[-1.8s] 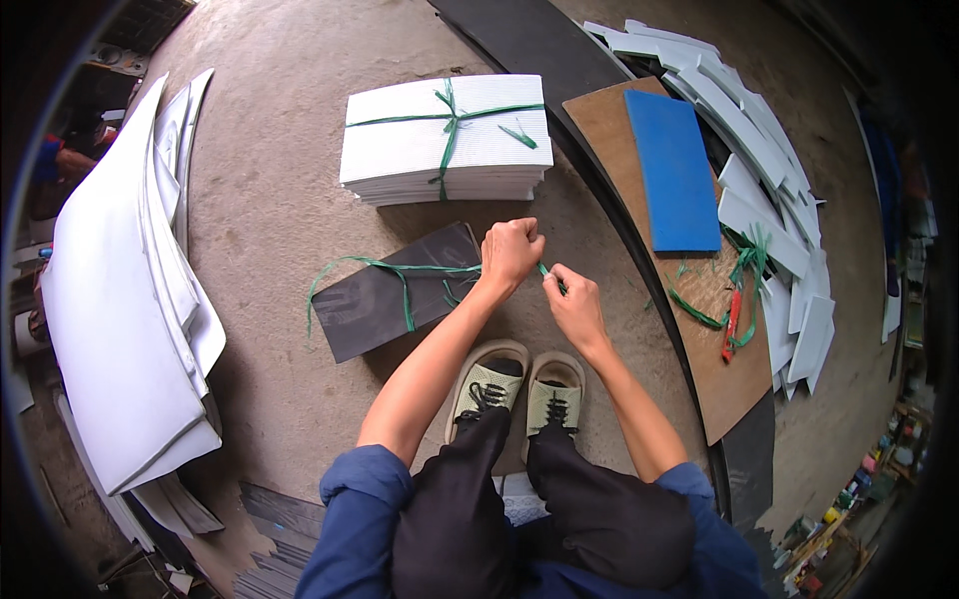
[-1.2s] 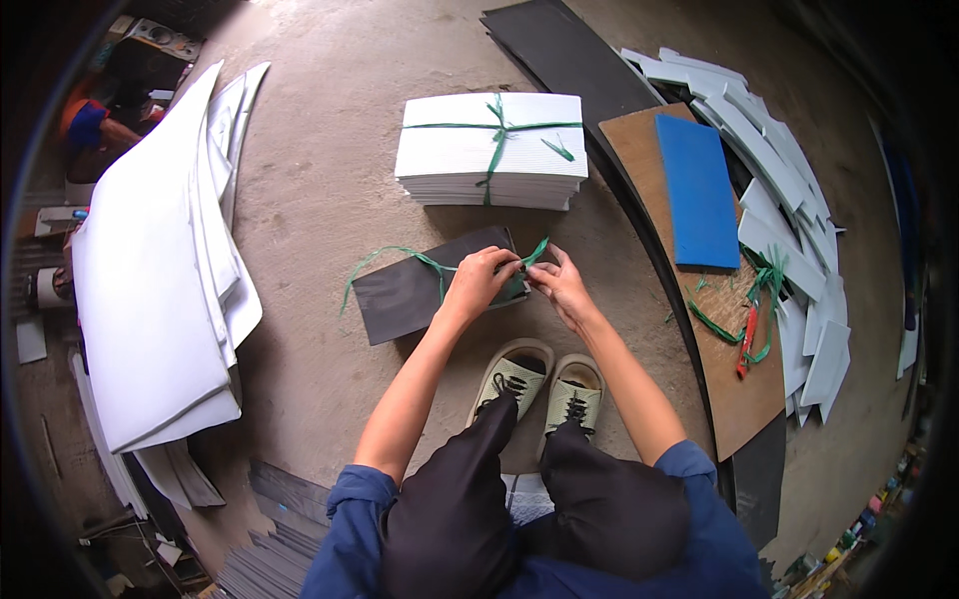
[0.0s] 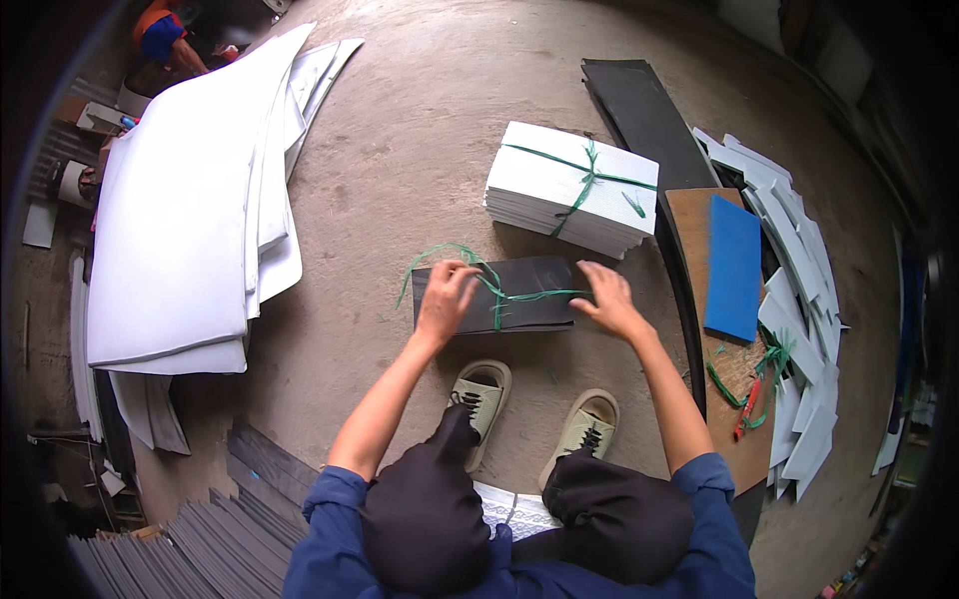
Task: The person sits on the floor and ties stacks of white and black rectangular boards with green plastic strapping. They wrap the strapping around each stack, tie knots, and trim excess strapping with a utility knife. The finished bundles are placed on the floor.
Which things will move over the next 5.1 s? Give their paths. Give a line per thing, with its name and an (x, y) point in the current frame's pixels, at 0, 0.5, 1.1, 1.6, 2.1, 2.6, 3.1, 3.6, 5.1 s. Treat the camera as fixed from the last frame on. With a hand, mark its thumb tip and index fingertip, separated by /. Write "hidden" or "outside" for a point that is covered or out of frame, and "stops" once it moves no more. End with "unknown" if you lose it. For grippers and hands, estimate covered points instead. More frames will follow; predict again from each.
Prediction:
green plastic strapping: (501, 297) (494, 292) (499, 305) (486, 292) (488, 296) (480, 295) (482, 296) (508, 276) (495, 296)
left hand: (480, 285)/(478, 269) (454, 261)/(445, 257) (484, 263)/(477, 270) (427, 276)/(419, 277) (432, 295)/(430, 299) (411, 294)/(402, 303) (405, 293)/(402, 297) (482, 262)/(459, 272) (421, 300)/(410, 309)
right hand: (578, 304)/(587, 265) (537, 305)/(545, 299) (537, 300)/(549, 303) (563, 282)/(572, 284) (556, 284)/(563, 283) (584, 281)/(594, 285) (593, 283)/(600, 283) (559, 286)/(579, 268) (599, 278)/(607, 277)

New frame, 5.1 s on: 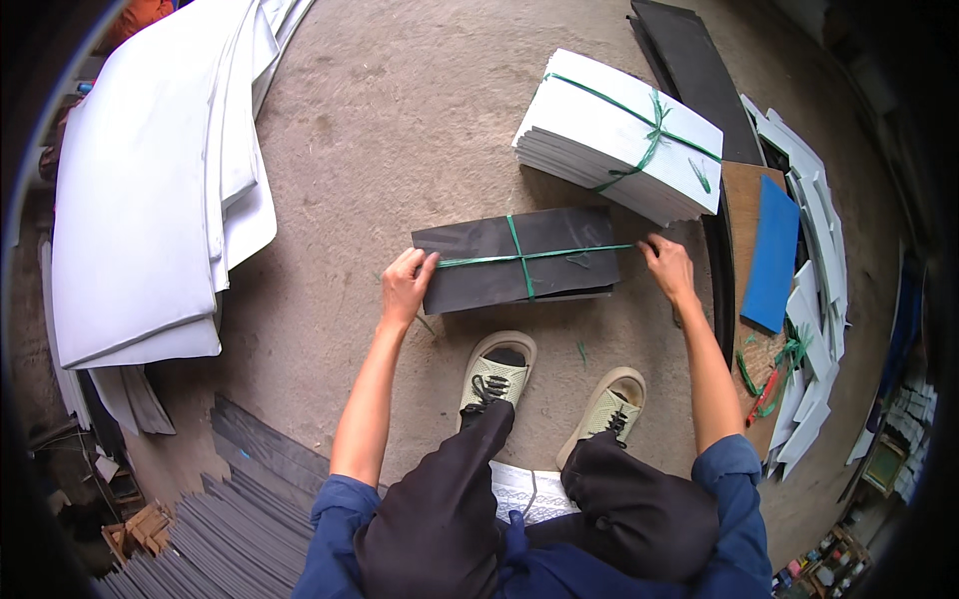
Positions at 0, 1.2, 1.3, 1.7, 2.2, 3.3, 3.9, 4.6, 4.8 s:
stack of black and white boards: (515, 261) (520, 273) (518, 286) (505, 265) (491, 255) stops
green plastic strapping: (521, 256) (523, 240) (516, 252) (500, 262) (487, 249) (489, 245) (499, 240) stops
left hand: (430, 258)/(416, 269) (411, 298)/(403, 291) (421, 319)/(409, 303) (406, 263)/(406, 269) (428, 257)/(429, 261) (464, 258)/(459, 258) (466, 261)/(464, 258) stops
right hand: (640, 245)/(646, 243) (634, 277)/(639, 270) (625, 300)/(631, 285) (604, 247)/(609, 268) (527, 221)/(519, 243) (501, 240)/(499, 239) (516, 244)/(514, 240) (503, 248)/(493, 237) (500, 251)/(493, 235)

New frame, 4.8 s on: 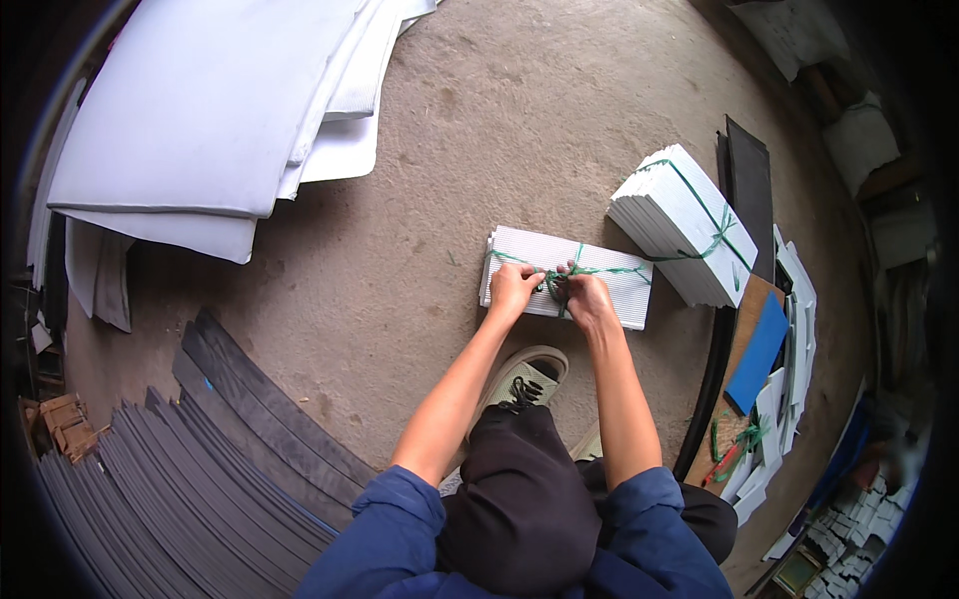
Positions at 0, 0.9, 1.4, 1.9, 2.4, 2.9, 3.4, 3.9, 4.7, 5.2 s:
green plastic strapping: (569, 271) (568, 276) (550, 275) (576, 265) (568, 268) stops
left hand: (545, 278)/(535, 275) (539, 283)/(536, 287) (525, 277)/(522, 276) (502, 256)/(500, 258) (483, 254)/(486, 259) (480, 253)/(475, 244) (485, 261)/(486, 250) (494, 261)/(490, 255) (488, 261)/(493, 259) (478, 265)/(474, 259)
right hand: (570, 277)/(566, 261) (574, 280)/(577, 267) (555, 269)/(553, 267) (513, 243)/(519, 242) (498, 260)/(506, 256) (497, 265)/(504, 258) (497, 260)/(502, 256) (496, 253)/(511, 265) (508, 269)/(495, 253) (509, 280)/(510, 279)

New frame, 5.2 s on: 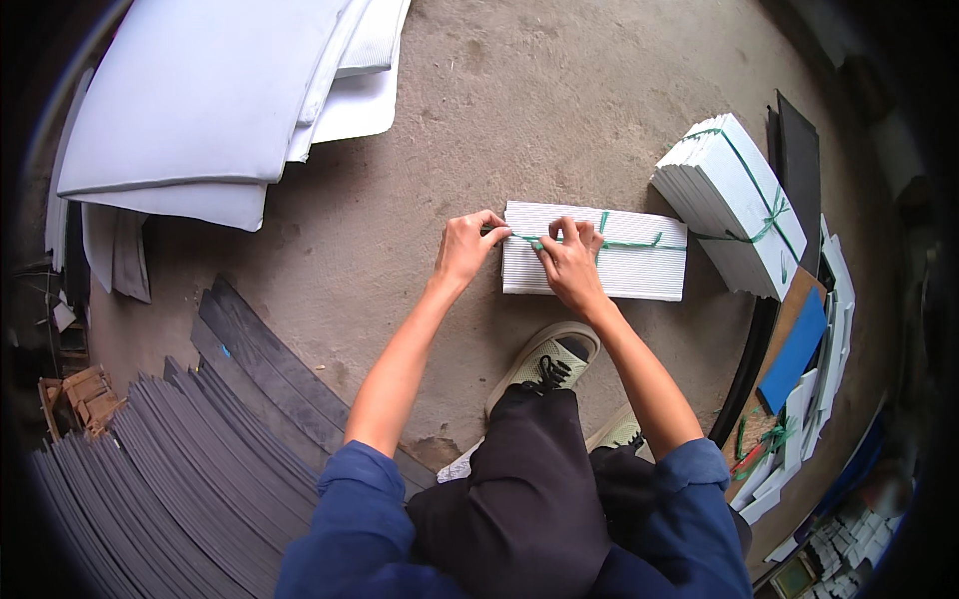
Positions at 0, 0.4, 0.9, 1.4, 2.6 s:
left hand: (506, 232)/(502, 226) (509, 236)/(506, 241) (520, 247)/(516, 239) (512, 235)/(504, 232) (507, 253)/(506, 244)
right hand: (539, 251)/(540, 249) (544, 258)/(547, 255) (519, 244)/(526, 244) (536, 244)/(518, 225) (523, 248)/(524, 240)

